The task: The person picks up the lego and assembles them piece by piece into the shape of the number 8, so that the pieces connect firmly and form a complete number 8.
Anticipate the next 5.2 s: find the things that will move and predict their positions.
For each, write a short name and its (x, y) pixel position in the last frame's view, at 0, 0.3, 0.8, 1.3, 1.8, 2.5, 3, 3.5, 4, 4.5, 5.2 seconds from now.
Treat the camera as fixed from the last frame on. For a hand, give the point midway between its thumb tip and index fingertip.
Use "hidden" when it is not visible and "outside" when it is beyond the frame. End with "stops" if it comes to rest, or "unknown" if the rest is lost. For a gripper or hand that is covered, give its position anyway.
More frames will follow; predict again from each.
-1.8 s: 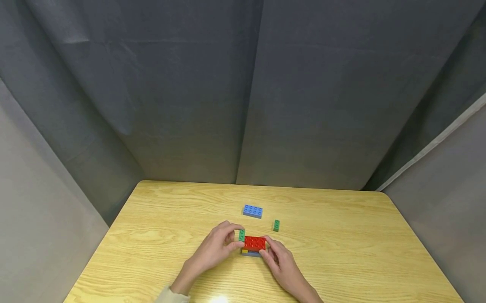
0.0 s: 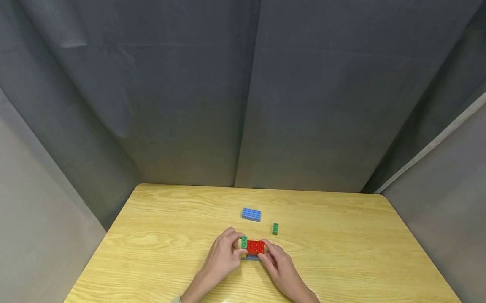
small green lego brick: (276, 229) (276, 229) (276, 229) (276, 229) (274, 230) (271, 234) (270, 234) (269, 233) (266, 230) (259, 235) (260, 238)
right hand: (266, 244) (267, 244) (280, 233) (282, 225) (277, 228) (275, 234) (274, 234) (272, 233) (271, 230) (264, 236) (264, 238)

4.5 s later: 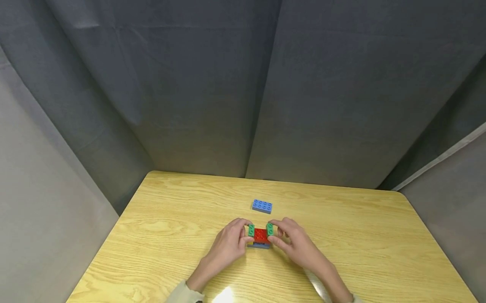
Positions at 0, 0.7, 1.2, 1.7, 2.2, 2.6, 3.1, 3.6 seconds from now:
left hand: (260, 230) (260, 230) (260, 230) (260, 230) (260, 230) (260, 228) (255, 226) (252, 215)

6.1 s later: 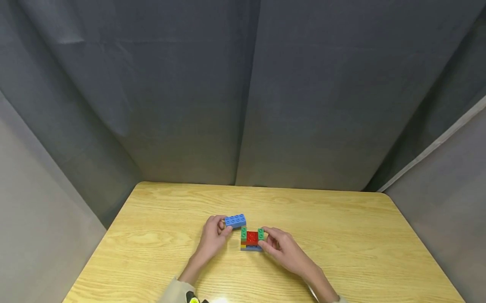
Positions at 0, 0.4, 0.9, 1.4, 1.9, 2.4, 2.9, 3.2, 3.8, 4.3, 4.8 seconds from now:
blue eight-stud lego brick: (235, 221) (237, 217) (249, 224) (252, 229) stops
left hand: (237, 221) (238, 218) (250, 224) (253, 228) (253, 228) (253, 228) (252, 228) (252, 228) (253, 228) (252, 228) (250, 234)

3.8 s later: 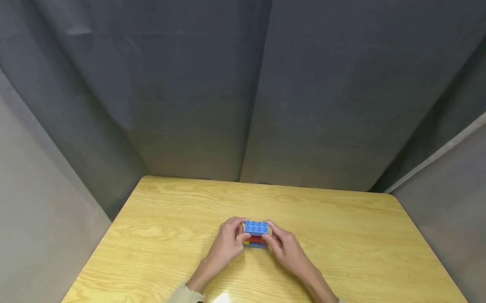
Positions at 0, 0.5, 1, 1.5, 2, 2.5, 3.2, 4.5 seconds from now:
small green lego brick: hidden hidden (247, 238) (247, 241) (247, 240) (247, 239) (247, 236) (246, 227)
small green lego brick: hidden hidden (265, 237) (265, 241) (265, 242) (265, 239) (264, 237) (262, 228)
left hand: (256, 226) (256, 225) (254, 232) (253, 239) (253, 237) (252, 238) (253, 237) (253, 242)
right hand: (271, 226) (270, 226) (269, 231) (270, 238) stops

